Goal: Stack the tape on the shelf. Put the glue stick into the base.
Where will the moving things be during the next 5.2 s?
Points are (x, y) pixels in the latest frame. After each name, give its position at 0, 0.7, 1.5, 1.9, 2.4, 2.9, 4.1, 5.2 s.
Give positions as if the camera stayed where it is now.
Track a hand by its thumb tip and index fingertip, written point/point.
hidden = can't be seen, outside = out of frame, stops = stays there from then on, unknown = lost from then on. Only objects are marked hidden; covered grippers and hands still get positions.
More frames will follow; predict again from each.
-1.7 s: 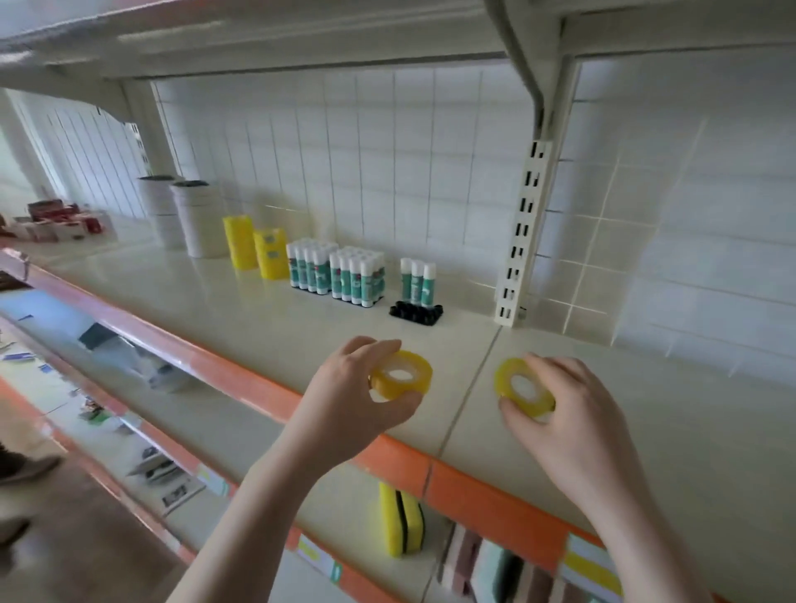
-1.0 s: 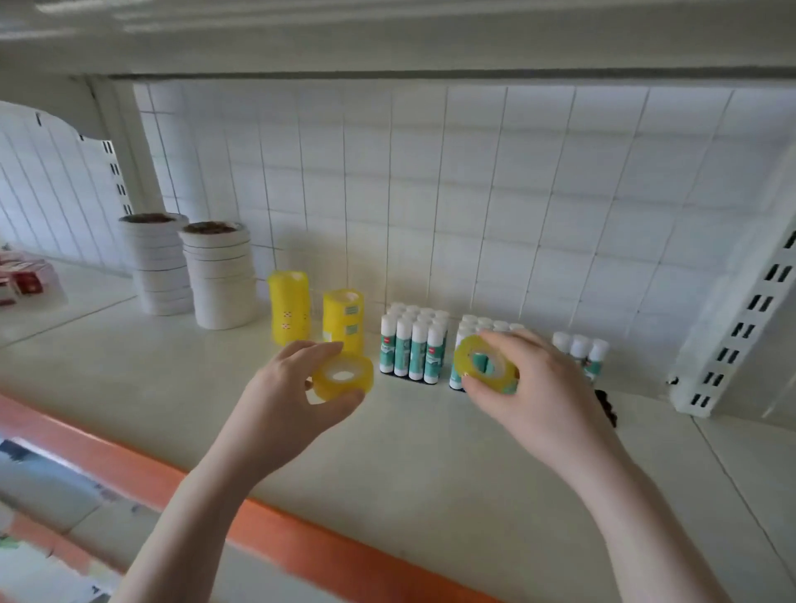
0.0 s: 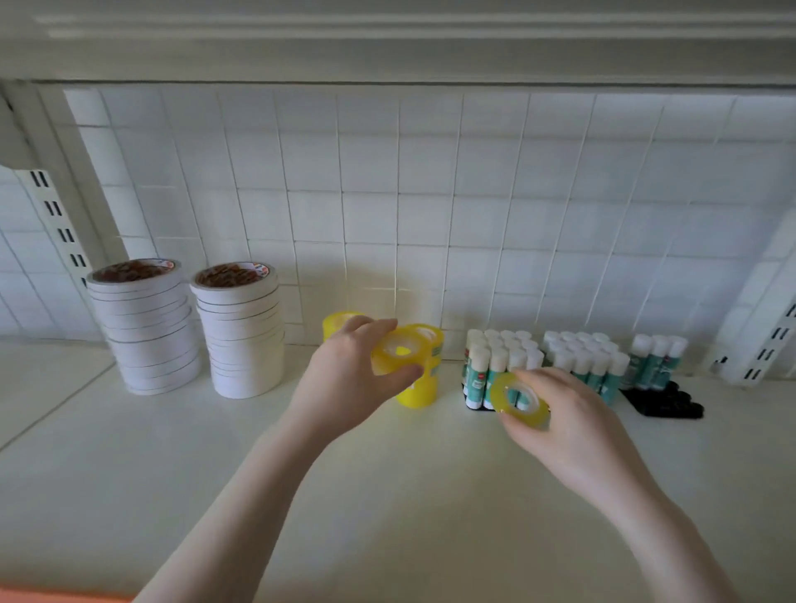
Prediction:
yellow tape roll: (400, 352) (421, 329) stops
yellow tape roll: (520, 399) (528, 425) (527, 426) (526, 427) (530, 415) (412, 316) (346, 317) (345, 319)
left hand: (420, 365)/(399, 314) (441, 338)/(415, 304) (444, 341)/(406, 302) (444, 343)/(406, 302) (412, 370)/(393, 319) (308, 467)/(288, 419) (307, 431)/(295, 393) (534, 504)/(511, 443)
right hand: (504, 416)/(508, 376) (512, 440)/(519, 392) (506, 432)/(512, 382) (507, 435)/(514, 386) (512, 422)/(519, 375) (392, 329)/(392, 291) (336, 332)/(329, 300) (764, 570)/(776, 533)

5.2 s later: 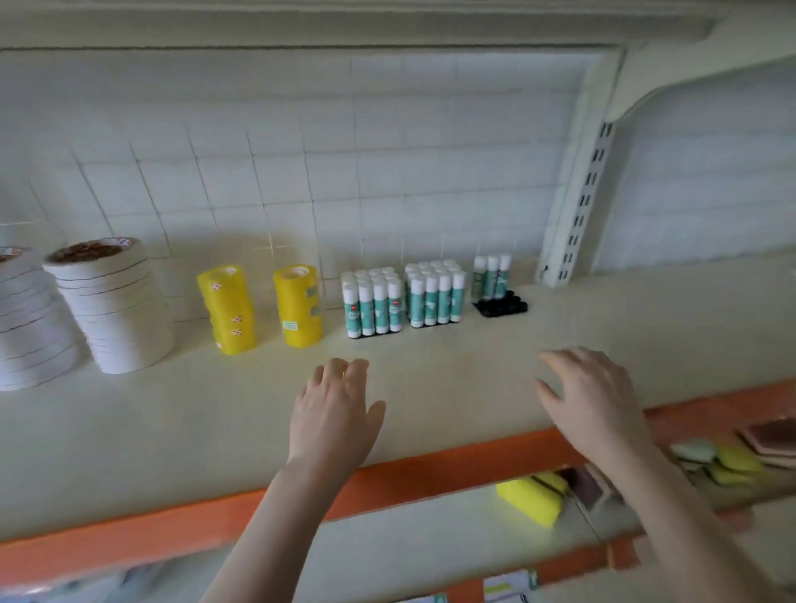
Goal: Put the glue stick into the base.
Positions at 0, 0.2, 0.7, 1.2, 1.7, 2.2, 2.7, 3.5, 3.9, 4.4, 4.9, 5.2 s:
green and white glue stick: hidden hidden hidden outside outside outside outside outside outside outside (648, 328) (550, 314)
green and white glue stick: hidden hidden hidden outside outside outside outside outside outside outside (710, 291) (606, 278)
left hand: (385, 386)/(368, 348) (519, 381)/(502, 338) outside outside outside outside outside outside outside outside (653, 310)/(658, 295) (551, 296)/(560, 283)
right hand: (540, 392)/(547, 368) (678, 414)/(694, 396) outside outside outside outside outside outside outside outside (701, 271)/(698, 265) (599, 260)/(592, 255)

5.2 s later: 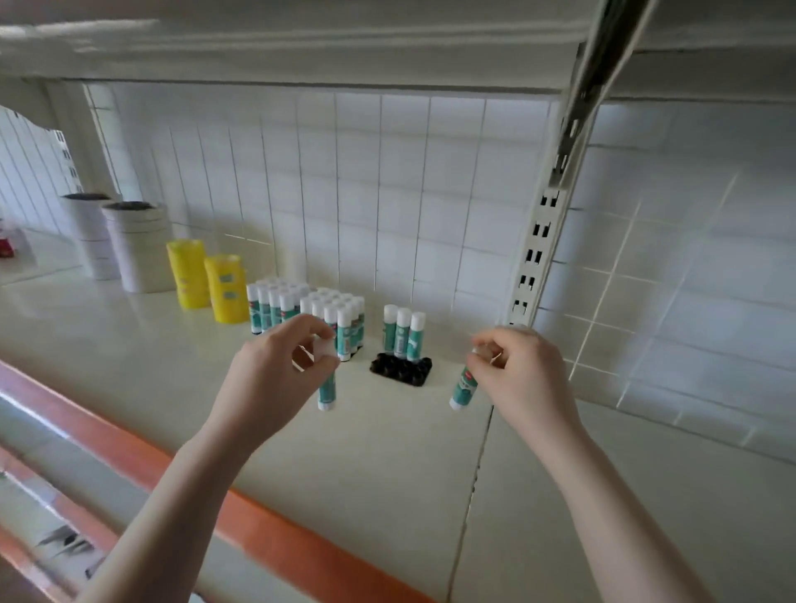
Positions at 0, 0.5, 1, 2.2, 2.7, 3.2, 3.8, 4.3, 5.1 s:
green and white glue stick: (326, 377) (319, 357) (318, 363) (390, 334) (390, 335) (384, 339) stops
green and white glue stick: (468, 382) (430, 339) stops
left hand: (334, 358)/(332, 345) (328, 344)/(329, 331) (323, 350)/(324, 337) (398, 310)/(399, 304) (398, 313)/(398, 307) (390, 314)/(386, 313) (390, 317)/(388, 317) (390, 317)/(392, 308) (382, 335)/(384, 317)
right hand: (475, 356)/(470, 346) (439, 316)/(436, 318) (427, 321)/(428, 317) (479, 404)/(478, 408) (475, 408)/(474, 408) (475, 402)/(473, 404) (472, 395)/(472, 401) (471, 394)/(469, 398) (494, 399)/(494, 402)

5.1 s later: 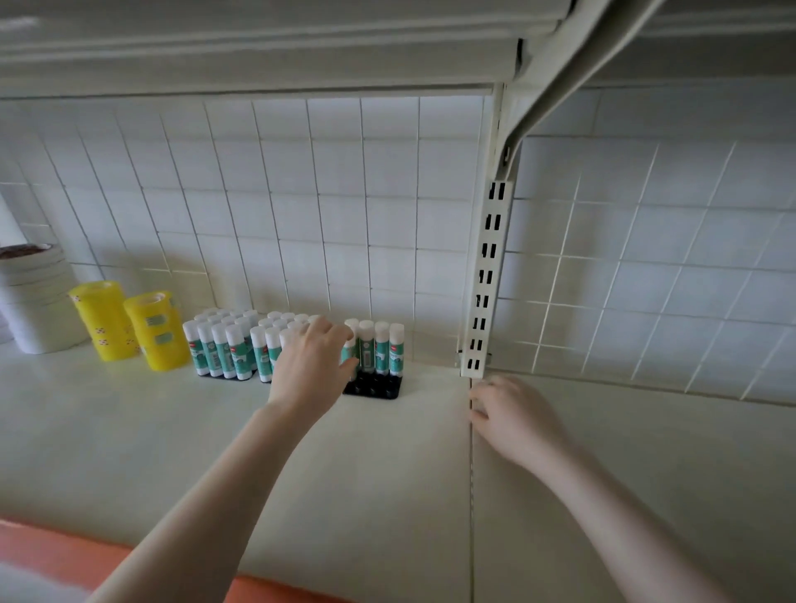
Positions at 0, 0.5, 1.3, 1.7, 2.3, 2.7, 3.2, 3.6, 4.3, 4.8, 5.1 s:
thin white tape roll: hidden outside outside outside outside outside (670, 510) (170, 482) outside outside outside
thin white tape roll: hidden outside outside outside outside outside outside (448, 449) (91, 271) (10, 239) (10, 245)
left hand: (349, 353)/(347, 333) (443, 464)/(432, 414) outside outside outside outside (738, 583)/(686, 564) (168, 555)/(177, 539) outside outside outside
right hand: (473, 396)/(472, 399) (666, 550)/(662, 524) outside outside outside outside outside (456, 511)/(449, 503) (82, 292)/(78, 290) outside outside

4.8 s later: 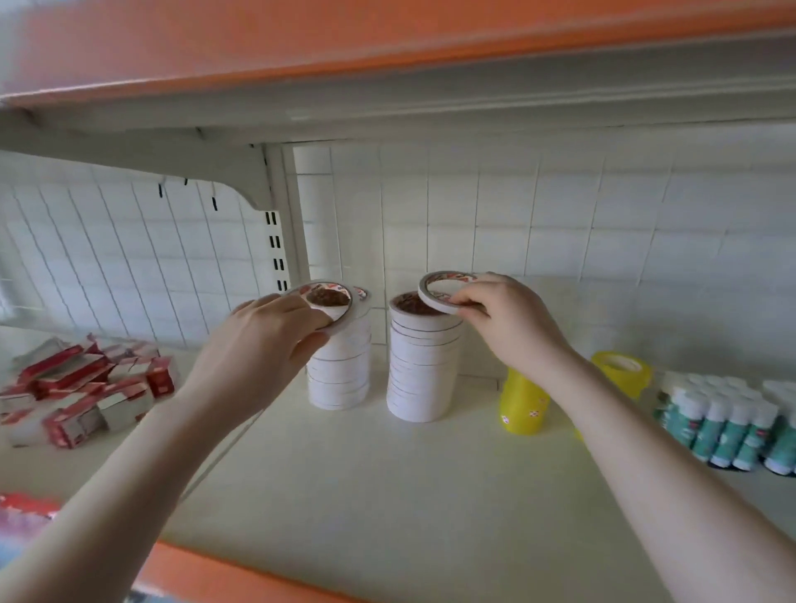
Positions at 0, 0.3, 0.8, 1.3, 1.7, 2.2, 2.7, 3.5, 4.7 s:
thin white tape roll: (323, 305) (316, 296) (305, 291) (328, 281) (338, 290) (336, 291) (338, 292) (340, 292) hidden
thin white tape roll: (451, 291) (428, 296) (422, 301) (426, 300) (426, 300) (426, 300) (426, 300) (426, 300) hidden
left hand: (318, 334)/(316, 337) (310, 325)/(312, 325) (305, 308)/(301, 317) (331, 287)/(334, 295) (344, 297)/(348, 302) (344, 301)/(350, 302) (340, 305)/(350, 302) (339, 306)/(348, 304) outside
right hand: (458, 304)/(449, 300) (436, 305)/(425, 302) (429, 313)/(418, 308) (462, 315)/(457, 309) (482, 411)/(477, 405) (478, 443)/(470, 437) (477, 436)/(468, 435) (472, 433)/(466, 437) outside

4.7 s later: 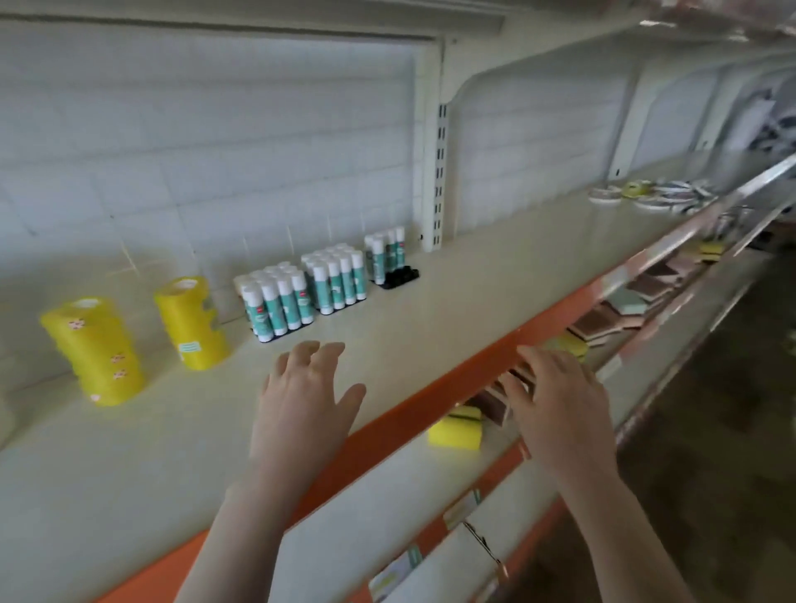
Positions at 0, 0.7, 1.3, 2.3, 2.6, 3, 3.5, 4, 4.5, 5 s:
thin white tape roll: hidden (705, 186) (705, 186) (698, 185) (694, 174) (691, 174) (691, 171) (680, 178) (668, 183) (631, 205)
green and white glue stick: hidden hidden (680, 208) (680, 208) (680, 208) (680, 207) (682, 198) (687, 185) (673, 197) (644, 229)
left hand: (361, 377)/(339, 334) (675, 256)/(650, 233) (677, 192)/(659, 179) (682, 193)/(668, 185) (678, 196)/(676, 196) (685, 203)/(681, 200) (687, 199)/(685, 188) (694, 185)/(688, 175) (672, 194)/(679, 180) (638, 228)/(658, 204)
right hand: (504, 375)/(519, 347) (767, 267)/(770, 253) (739, 191)/(737, 183) (692, 195)/(698, 196) (695, 188)/(699, 188) (692, 187)/(692, 185) (694, 185)/(691, 181) (689, 192)/(687, 183) (678, 198)/(679, 194) (646, 216)/(633, 225)

